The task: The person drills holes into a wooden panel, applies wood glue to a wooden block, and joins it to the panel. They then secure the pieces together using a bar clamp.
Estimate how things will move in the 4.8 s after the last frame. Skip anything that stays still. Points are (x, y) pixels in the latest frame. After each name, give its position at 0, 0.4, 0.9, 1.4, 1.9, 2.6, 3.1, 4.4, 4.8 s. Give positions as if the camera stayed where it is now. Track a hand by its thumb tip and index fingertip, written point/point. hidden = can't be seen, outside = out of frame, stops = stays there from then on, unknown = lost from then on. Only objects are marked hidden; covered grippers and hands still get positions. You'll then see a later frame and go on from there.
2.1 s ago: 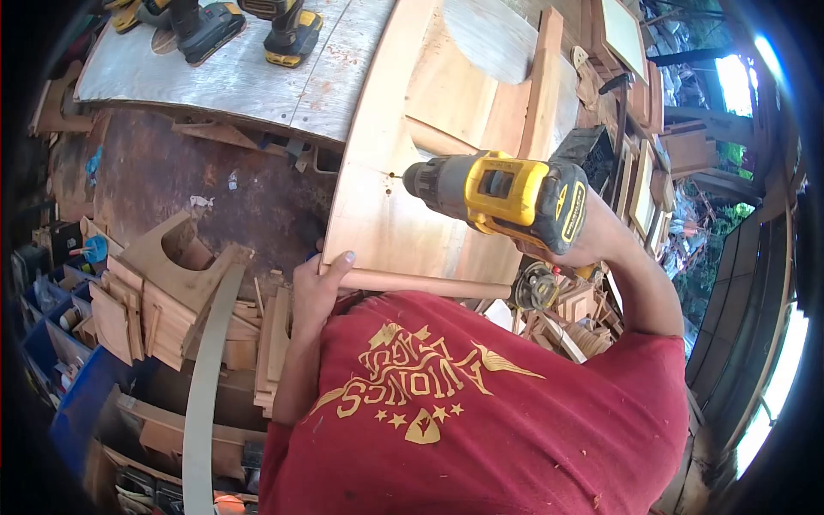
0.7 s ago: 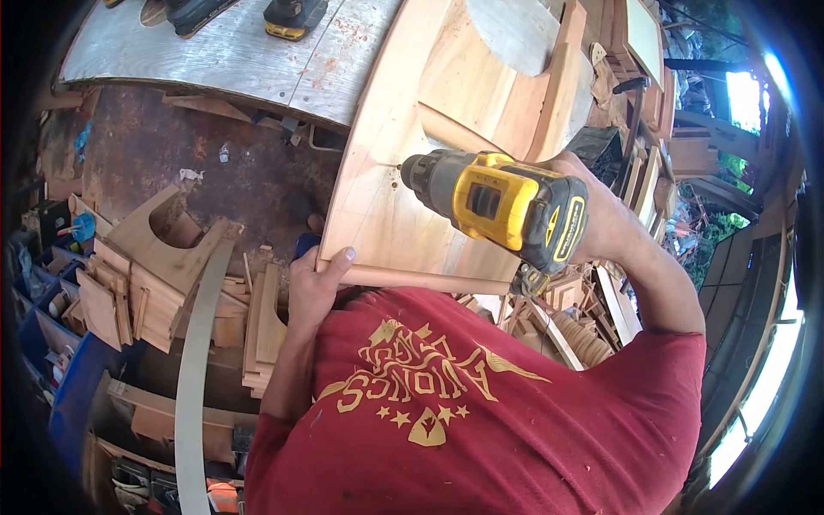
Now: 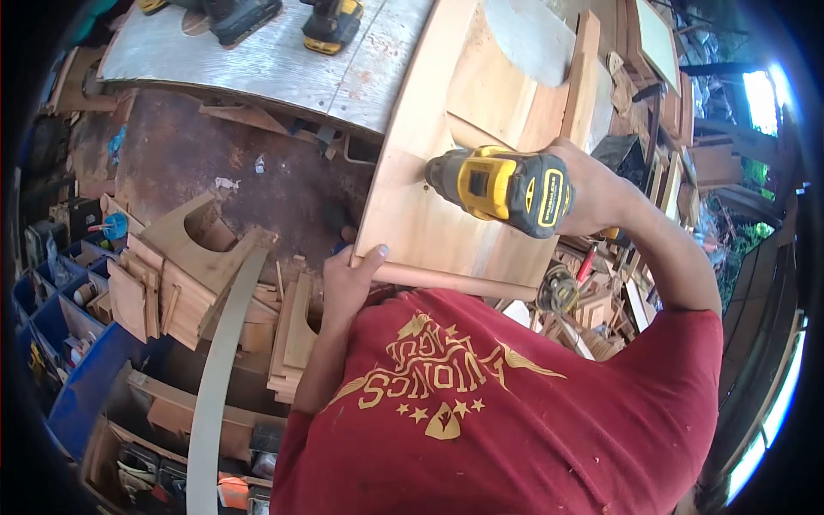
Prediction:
yellow and black cordless drill: (502, 188) (670, 216) (697, 189) (646, 107) (651, 114) stops
U-shaped wooden panel: (444, 234) (469, 225) (471, 218) (467, 217) (467, 217) (490, 236) (497, 213) (456, 220) (469, 218)
left hand: (380, 250)/(379, 249) (379, 250)/(377, 249) (372, 254)/(368, 242) (401, 266)/(391, 256) (405, 265)/(391, 252) (389, 267)/(386, 249) (346, 255)/(358, 230) (399, 426)/(303, 388) (391, 446)/(289, 391)
right hand: (540, 214)/(528, 194) (643, 261)/(641, 223) (688, 169)/(686, 169) (639, 97)/(647, 101) (631, 117)/(638, 121) (552, 280)/(550, 267) (546, 371)/(560, 298) (530, 171)/(586, 58) (461, 364)/(514, 308)

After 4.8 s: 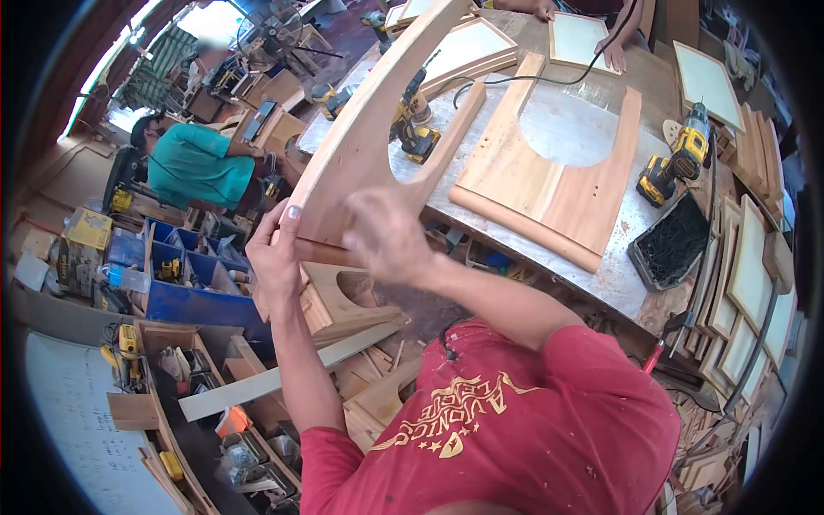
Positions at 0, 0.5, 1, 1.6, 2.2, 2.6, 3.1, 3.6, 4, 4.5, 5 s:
U-shaped wooden panel: (354, 180) (349, 203) (347, 206) (343, 207) (340, 212) (345, 208) (346, 205) (354, 201) (372, 198) (364, 191) (366, 188)
left hand: (293, 208)/(291, 200) (299, 210)/(295, 203) (297, 211)/(293, 202) (291, 207)/(288, 199) (292, 207)/(289, 199) (290, 204)/(288, 198) (290, 204)/(287, 199) (289, 204)/(289, 199) (288, 208)/(271, 204) (283, 212)/(265, 211) (299, 219)/(276, 215)
right hand: (348, 248)/(351, 202) (356, 159)/(363, 145) (354, 157)/(360, 144) (371, 142)/(378, 135) (350, 147)/(360, 145) (412, 232)/(426, 198) (398, 228)/(417, 192) (430, 260)/(444, 273) (515, 272)/(526, 251) (523, 266)/(528, 248) (508, 234)/(523, 202)

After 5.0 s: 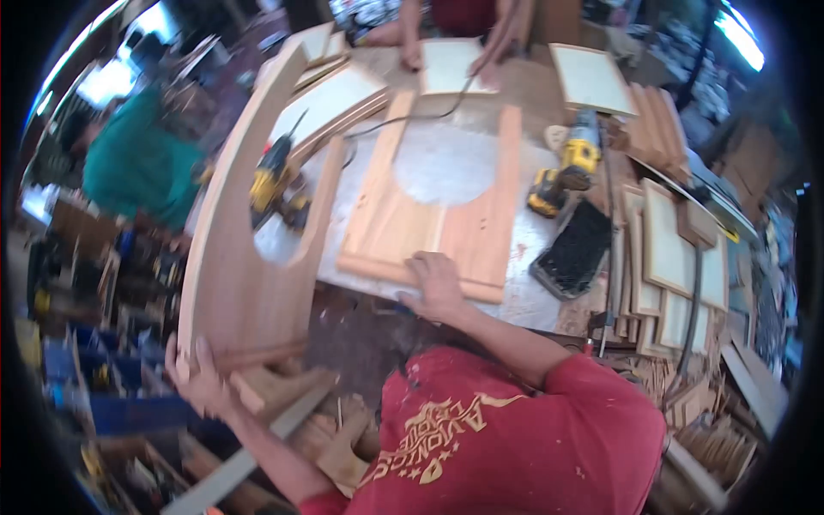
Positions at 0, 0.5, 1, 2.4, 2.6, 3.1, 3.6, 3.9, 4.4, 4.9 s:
U-shaped wooden panel: (251, 290) (254, 285) (244, 291) (200, 282) (202, 276) (214, 294) (232, 290) (253, 291) (232, 292) (251, 288)
U-shaped wooden panel: (431, 234) (426, 238) (426, 247) (468, 283) (472, 282) (424, 275) (415, 284) (410, 286) (421, 288) (418, 286)
left hand: (198, 337)/(177, 335) (238, 357)/(210, 346) (231, 363)/(210, 344) (198, 337)/(184, 321) (202, 337)/(186, 323) (212, 344)/(198, 332) (219, 341)/(194, 334) (223, 342)/(204, 336) (226, 345)/(206, 336) (262, 342)/(230, 338)
right hand: (402, 294)/(409, 259) (357, 205)/(398, 182) (343, 217)/(388, 186) (511, 190)/(508, 184) (527, 206)/(519, 199) (486, 234)/(481, 233) (480, 245)/(482, 245) (485, 246)/(485, 250) stops

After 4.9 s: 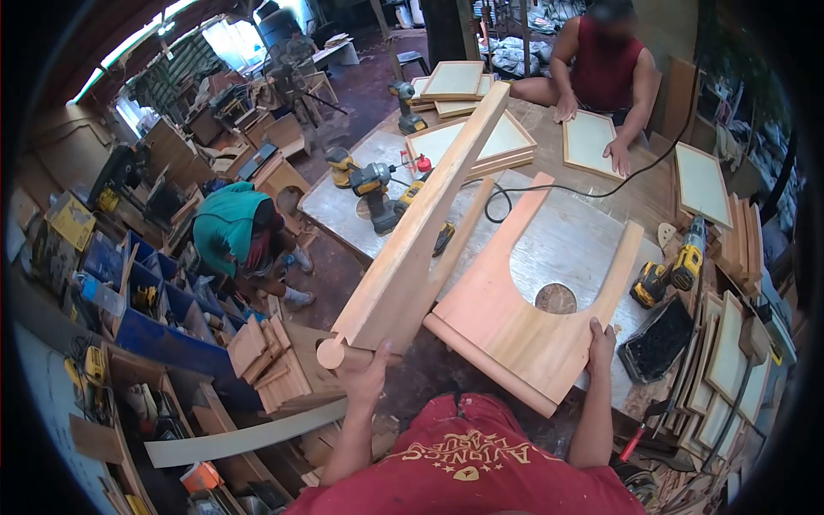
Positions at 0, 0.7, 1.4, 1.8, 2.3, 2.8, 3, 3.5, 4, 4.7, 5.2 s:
U-shaped wooden panel: (393, 290) (343, 324) (314, 489) (373, 476) (395, 491) (397, 490) (389, 488) (370, 480) hidden hidden hidden
U-shaped wooden panel: (518, 337) (515, 341) (512, 338) (529, 324) (544, 321) (543, 320) (532, 328) (516, 332) (518, 339) (520, 353) (509, 406)
left hand: (386, 343)/(348, 327) (320, 387)/(283, 365) (298, 511)/(278, 505) (358, 474)/(346, 482) (369, 483)/(362, 490) (377, 495)/(371, 499) (375, 495)/(369, 498) (378, 465)/(370, 466) (430, 302)/(418, 298) (448, 322)/(441, 319) (445, 387)/(444, 390)
right hand: (595, 320)/(593, 320) (594, 321)/(593, 321) (594, 319)/(591, 318) (596, 317)/(583, 318) (601, 311)/(594, 311) (604, 311)/(595, 312) (600, 314)/(593, 317) (598, 316)/(594, 320) (595, 317)/(593, 322) (596, 320)/(597, 323) (594, 360)/(596, 358)

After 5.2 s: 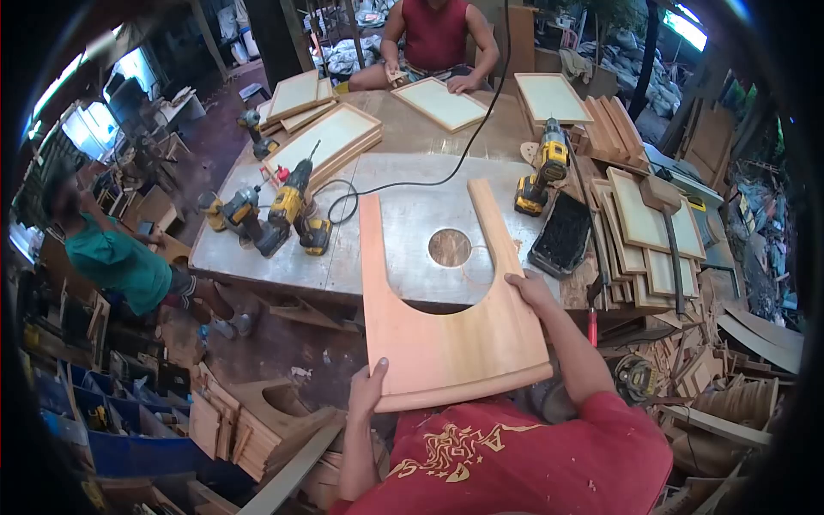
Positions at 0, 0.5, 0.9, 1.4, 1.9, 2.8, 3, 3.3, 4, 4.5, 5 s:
U-shaped wooden panel: (453, 350) (465, 375) (465, 383) (470, 323) (473, 295) (485, 270) (488, 267) (488, 260) (467, 247) stops
left hand: (385, 359)/(387, 365) (411, 410)/(409, 410) (423, 426)/(421, 422) (448, 380)/(449, 378) (431, 361)/(433, 358) (480, 327)/(475, 323) (486, 320)/(491, 319) (443, 323)/(446, 324) (392, 302)/(396, 304) stops
right hand: (509, 275)/(510, 275) (511, 281)/(512, 280) (489, 281)/(496, 283) (442, 232)/(446, 222) (531, 258)/(534, 239) (506, 300)/(520, 263) (505, 308)/(518, 269) (503, 306)/(517, 268) (486, 274)/(497, 248) (418, 329)/(429, 293) (419, 338)/(404, 313)

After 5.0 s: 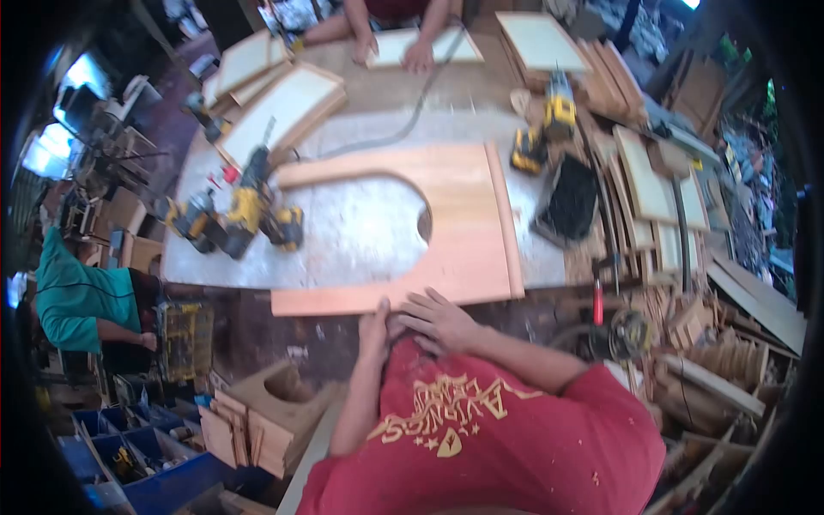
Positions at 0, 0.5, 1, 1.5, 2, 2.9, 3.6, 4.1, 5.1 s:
U-shaped wooden panel: (466, 225) (464, 213) (465, 217) (485, 238) (491, 278) (338, 460) (342, 328) (351, 278) (358, 253)
left hand: (385, 299)/(390, 298) (387, 298)/(389, 297) (379, 295)/(383, 292) (399, 327)/(388, 316) (383, 344)/(386, 334) (318, 470)/(313, 421) (452, 221)/(433, 210) (462, 195)/(446, 183) (357, 313)/(361, 308)
right hand: (421, 342)/(402, 318) (479, 281)/(489, 252) (490, 271)/(505, 242) (516, 288)/(540, 255) (518, 337)/(545, 304) (446, 396)/(441, 366) (433, 387)/(412, 382) (428, 353)/(410, 347) (500, 316)/(488, 318)

